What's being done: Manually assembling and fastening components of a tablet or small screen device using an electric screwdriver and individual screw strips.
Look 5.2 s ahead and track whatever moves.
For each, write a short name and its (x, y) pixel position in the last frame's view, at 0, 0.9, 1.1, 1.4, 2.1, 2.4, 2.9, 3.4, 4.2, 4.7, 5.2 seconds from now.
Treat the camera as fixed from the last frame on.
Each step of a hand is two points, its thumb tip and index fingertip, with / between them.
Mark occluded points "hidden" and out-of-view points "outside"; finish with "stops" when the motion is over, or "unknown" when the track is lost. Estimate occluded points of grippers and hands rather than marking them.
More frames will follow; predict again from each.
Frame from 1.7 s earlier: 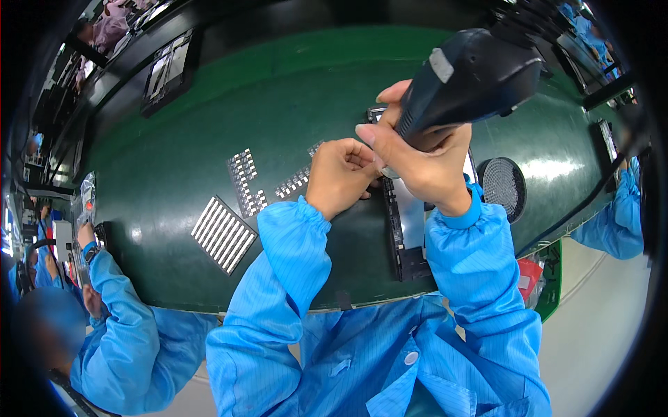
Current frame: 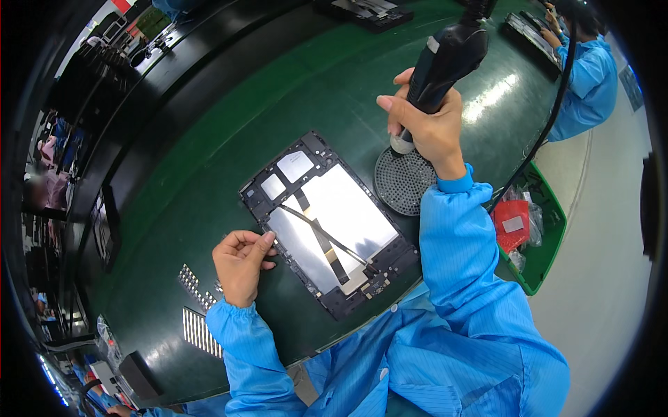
black electric screwdriver: (438, 75) (269, 134) (259, 144) (238, 141) (221, 155) (226, 155) (362, 95) (369, 115) (320, 138) (339, 140) (340, 137)
open tablet chassis: (326, 225) (326, 225) (326, 225) (326, 232) (324, 236) (321, 237) (318, 233) (235, 137) (179, 131) stops
left hand: (270, 235)/(263, 238) (271, 223)/(274, 223) (272, 223)/(276, 223) (273, 223)/(277, 224) (273, 224)/(278, 224) (273, 224)/(278, 225) (320, 271)/(310, 259) (258, 192)/(245, 173) (234, 251)/(209, 239) (244, 252)/(236, 241) (243, 248)/(234, 249)
right hand: (384, 102)/(395, 84) (234, 202)/(226, 169) (223, 202)/(224, 170) (213, 201)/(207, 172) (207, 221)/(201, 193) (211, 222)/(200, 194) (298, 126)/(310, 87) (302, 164)/(311, 134) (286, 190)/(293, 167) (294, 189)/(297, 157) (294, 190)/(297, 158)

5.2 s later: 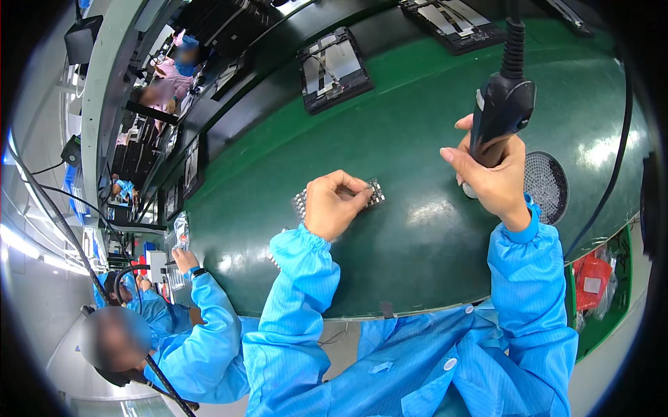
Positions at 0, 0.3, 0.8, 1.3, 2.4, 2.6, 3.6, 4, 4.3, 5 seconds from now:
black electric screwdriver: (499, 122) (497, 119) (457, 133) (429, 143) (600, 114) (597, 111) (582, 104) (598, 121) (554, 112) (438, 93)
open tablet chassis: (451, 19) (451, 19) (451, 19) (450, 15) (456, 201) (459, 196) (455, 196) (455, 196) (455, 196) (450, 202)
left hand: (369, 192)/(360, 190) (379, 178)/(376, 177) (409, 105)/(410, 95) (427, 53)/(431, 26) (441, 285)/(452, 268) (451, 284)/(458, 265) (401, 226)/(400, 219) (394, 203)/(391, 197) (407, 186)/(407, 181) (413, 180)/(411, 177)
right hand: (446, 154)/(457, 126) (447, 152)/(457, 125) (439, 158)/(451, 135) (435, 171)/(445, 131) (552, 120)/(563, 110) (547, 117)/(559, 107) (538, 119)/(550, 107) (541, 126)/(554, 96) (470, 145)/(484, 107) (382, 140)/(392, 113)

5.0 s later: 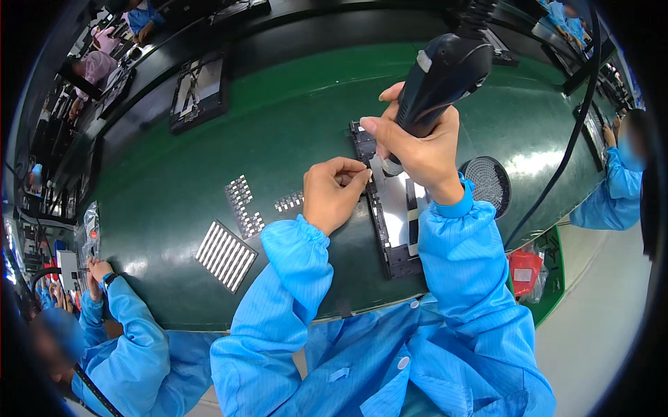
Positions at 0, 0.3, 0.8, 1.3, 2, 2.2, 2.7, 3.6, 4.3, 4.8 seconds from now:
black electric screwdriver: (436, 89) (436, 82) (419, 84) (418, 90) (467, 85) (556, 120) (547, 128) (541, 122) (465, 93) (454, 87)
open tablet chassis: (400, 198) (399, 198) (399, 201) (402, 203) (401, 202) (407, 192) (407, 192) (407, 192) (416, 208) (413, 208)
left hand: (366, 174)/(362, 171) (367, 171)/(362, 170) (365, 172)/(364, 171) (366, 174)/(364, 172) (366, 173)/(362, 174) (361, 175)/(356, 174) (354, 175)/(348, 174) (345, 184)/(345, 183) (377, 198)/(376, 199) (379, 198)/(378, 199)
right hand: (368, 123)/(382, 99) (361, 117)/(376, 92) (348, 123)/(364, 97) (343, 133)/(355, 107) (380, 123)/(394, 95) (505, 118)/(516, 93) (506, 124)/(517, 113) (501, 119)/(511, 112) (392, 126)/(406, 100) (378, 121)/(391, 99)

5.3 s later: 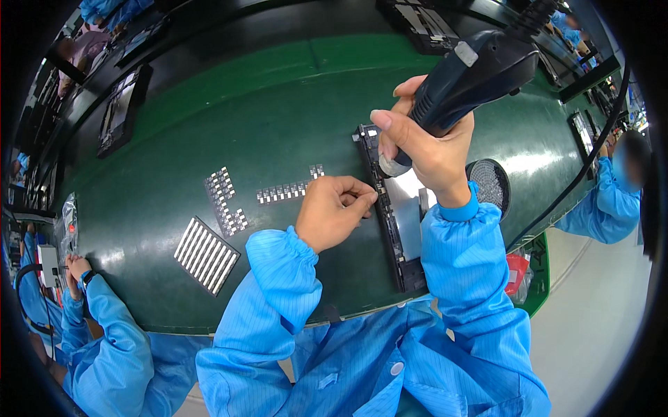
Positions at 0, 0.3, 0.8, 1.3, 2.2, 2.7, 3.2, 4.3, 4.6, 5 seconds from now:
black electric screwdriver: (462, 88) (459, 94) (439, 90) (539, 128) (426, 138) (445, 135) (553, 138) (552, 147) (559, 139) (555, 139)
open tablet chassis: (408, 208) (409, 213) (415, 216) (398, 129) hidden hidden (330, 33) stops
open tablet chassis: (420, 23) (420, 23) (420, 23) (420, 23) (420, 23) (413, 32) (424, 152) (428, 169) stops
left hand: (372, 197)/(370, 197) (372, 200)/(371, 199) (421, 293)/(422, 282) (392, 215)/(396, 197) (378, 63)/(371, 34) (368, 57)/(382, 36) (385, 234)/(407, 195) (324, 185)/(318, 176) (375, 184)/(371, 183) (410, 204)/(407, 206)
right hand: (377, 116)/(391, 96) (364, 136)/(378, 103) (358, 136)/(371, 105) (475, 125)/(490, 105) (419, 161)/(432, 129) (441, 147)/(452, 128) (516, 124)/(525, 115) (513, 135)/(523, 122) (520, 128)/(530, 114) (516, 132)/(525, 122)

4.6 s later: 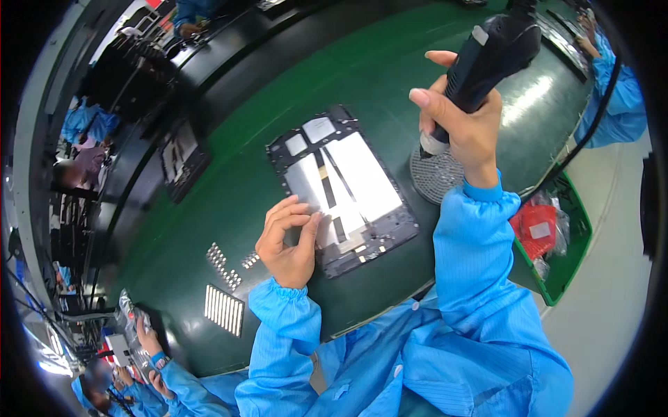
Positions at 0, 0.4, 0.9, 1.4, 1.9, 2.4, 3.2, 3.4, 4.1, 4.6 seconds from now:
black electric screwdriver: (480, 71) (484, 71) (476, 75) (472, 74) (491, 86) (321, 79) (280, 97) (272, 101) (282, 99) (498, 75)
open tablet chassis: (340, 190) (354, 185) (351, 186) (352, 189) (352, 189) (352, 189) (345, 198) (345, 199) (342, 200) (354, 204)
left hand: (317, 216)/(309, 218) (359, 220)/(353, 225) (357, 224)/(354, 220) (296, 223)/(290, 220) (300, 219)/(299, 217) (305, 183)/(303, 184) (304, 183)/(305, 186) (305, 183)/(306, 186) (307, 183)/(305, 186) (298, 192)/(278, 173)
right hand: (417, 93)/(430, 65) (429, 96)/(438, 76) (424, 100)/(434, 82) (419, 102)/(433, 85) (423, 109)/(436, 79) (263, 150)/(270, 115) unknown

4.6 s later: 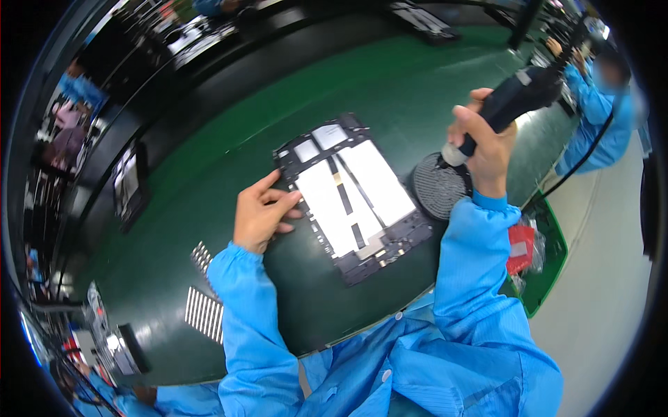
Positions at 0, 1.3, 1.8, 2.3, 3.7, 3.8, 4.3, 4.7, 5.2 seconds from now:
black electric screwdriver: (508, 106) (505, 98) (380, 112) (358, 103) (305, 114) (304, 116) (456, 95) (470, 103) (383, 135)
open tablet chassis: (352, 198) (352, 198) (352, 198) (352, 198) (354, 225) (354, 226) (359, 216) (349, 198) (242, 95)
left hand: (297, 195)/(274, 174) (305, 208)/(277, 164) (312, 201)/(285, 162) (309, 199)/(287, 161) (310, 199)/(290, 162) (309, 200)/(290, 162) (305, 197)/(292, 167) (375, 274)/(375, 252) (230, 144)/(228, 125)
right hand: (458, 110)/(470, 93) (447, 101)/(462, 81) (315, 147)/(328, 124) (294, 149)/(306, 119) (256, 183)/(262, 156) (255, 183)/(262, 156) (405, 92)/(415, 78) (423, 104)/(424, 93) (340, 170)/(351, 152)

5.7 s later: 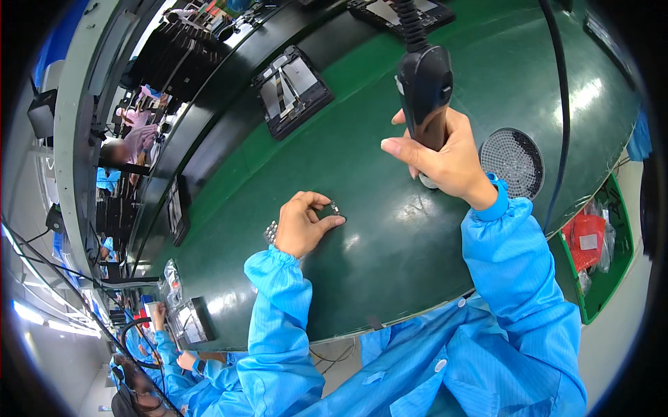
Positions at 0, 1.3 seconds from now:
black electric screwdriver: (426, 99) (442, 119)
left hand: (339, 221)/(324, 201) (346, 202)/(354, 194)
right hand: (387, 146)/(400, 127) (398, 157)/(406, 130)

